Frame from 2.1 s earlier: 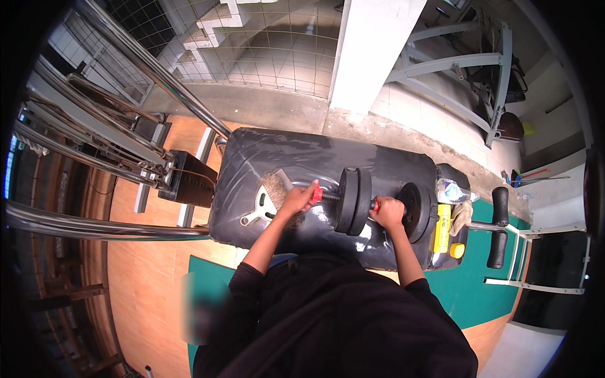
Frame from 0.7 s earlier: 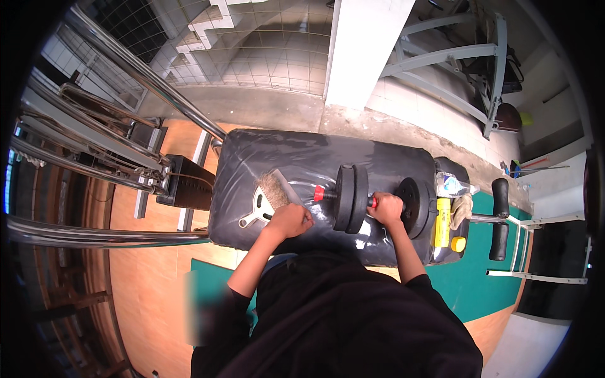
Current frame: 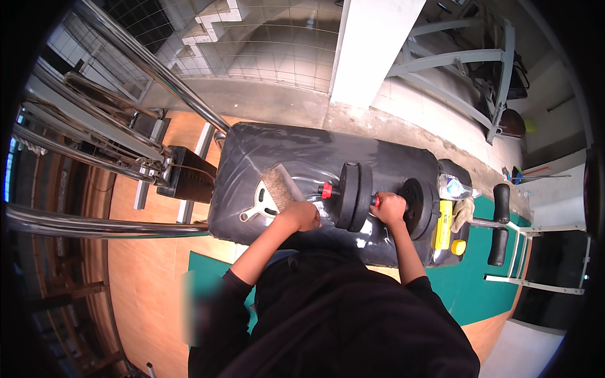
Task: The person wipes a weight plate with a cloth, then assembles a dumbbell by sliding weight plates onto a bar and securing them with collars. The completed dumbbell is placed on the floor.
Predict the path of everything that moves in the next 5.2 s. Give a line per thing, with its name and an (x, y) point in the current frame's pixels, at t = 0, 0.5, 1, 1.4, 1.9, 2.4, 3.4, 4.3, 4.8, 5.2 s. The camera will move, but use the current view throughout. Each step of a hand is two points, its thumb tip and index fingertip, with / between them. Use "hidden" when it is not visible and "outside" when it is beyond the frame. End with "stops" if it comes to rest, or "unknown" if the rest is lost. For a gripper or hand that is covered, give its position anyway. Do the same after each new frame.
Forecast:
left hand: (319, 223)/(321, 206) (322, 228)/(324, 212) (331, 209)/(334, 179) (328, 193)/(334, 176) (328, 201)/(334, 177) (333, 210)/(335, 181) (328, 232)/(333, 216) (331, 190)/(333, 177) (335, 203)/(337, 191) (340, 190)/(337, 189)

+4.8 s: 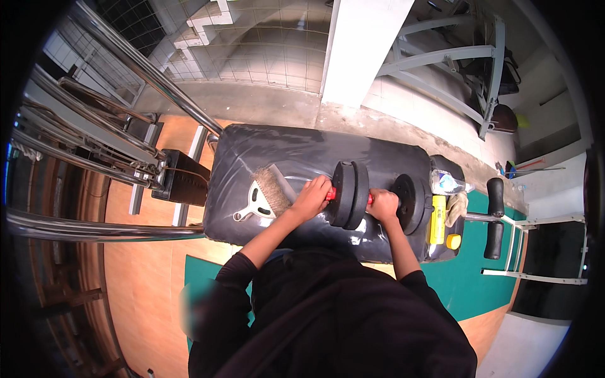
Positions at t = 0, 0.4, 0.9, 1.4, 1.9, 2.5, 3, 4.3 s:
left hand: (328, 202)/(330, 189) (333, 189)/(330, 187) (329, 200)/(331, 183) (326, 202)/(330, 185) (330, 193)/(331, 183) (331, 199)/(330, 194) (330, 204)/(329, 189) (332, 197)/(329, 193)

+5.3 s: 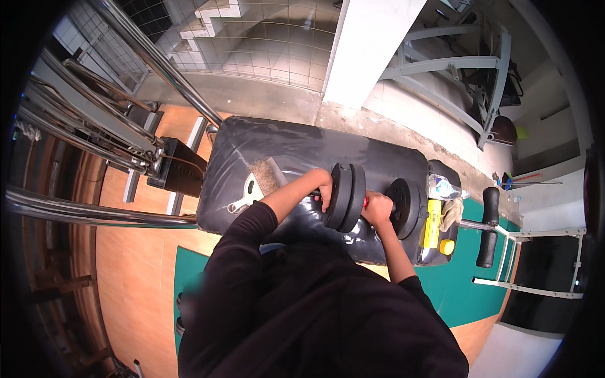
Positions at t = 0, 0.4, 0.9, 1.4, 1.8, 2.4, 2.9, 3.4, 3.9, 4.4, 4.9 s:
black dumbbell with red handle: (371, 204) (369, 201) (368, 202) (369, 200) (370, 198) (362, 197) (358, 198) (355, 201) (361, 201) (365, 200) (368, 200)
left hand: (321, 210)/(317, 200) (320, 205)/(320, 194) (323, 195)/(321, 189) (323, 192)/(323, 184) (323, 192)/(320, 176) (310, 190)/(313, 178) (309, 197)/(308, 185) (309, 198)/(309, 189) (312, 195)/(311, 184) (312, 200)/(313, 177) (324, 199)/(326, 184)
right hand: (361, 202)/(366, 200) (359, 200)/(365, 199) (357, 201)/(365, 200) (360, 200)/(365, 198) (406, 208)/(412, 201) (408, 196)/(394, 197) (411, 193)/(388, 196) (403, 203)/(387, 207) (416, 204)/(403, 213) (360, 207)/(365, 190) (363, 203)/(363, 197)

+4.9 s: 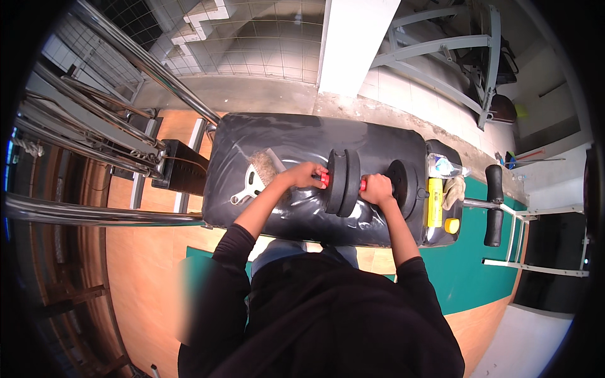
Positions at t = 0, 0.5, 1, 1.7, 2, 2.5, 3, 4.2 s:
black dumbbell with red handle: (369, 186) (371, 190) (370, 193) (368, 189) (367, 188) (363, 195) (362, 220) (298, 301)
red screw collar: (325, 180) (326, 182) (325, 184) (323, 182) (322, 181) (314, 187) (311, 213) (311, 325)
left hand: (324, 188)/(326, 173) (327, 193)/(324, 179) (325, 198)/(324, 182) (324, 193)/(323, 176) (323, 188)/(314, 174) (303, 182)/(303, 186) (297, 213)/(301, 210) (307, 333)/(311, 328)
right hand: (363, 190)/(363, 184) (364, 193)/(365, 188) (363, 197)/(369, 194) (363, 193)/(367, 190) (361, 192)/(365, 190) (355, 205)/(359, 198) (354, 231)/(361, 226) (305, 307)/(297, 298)

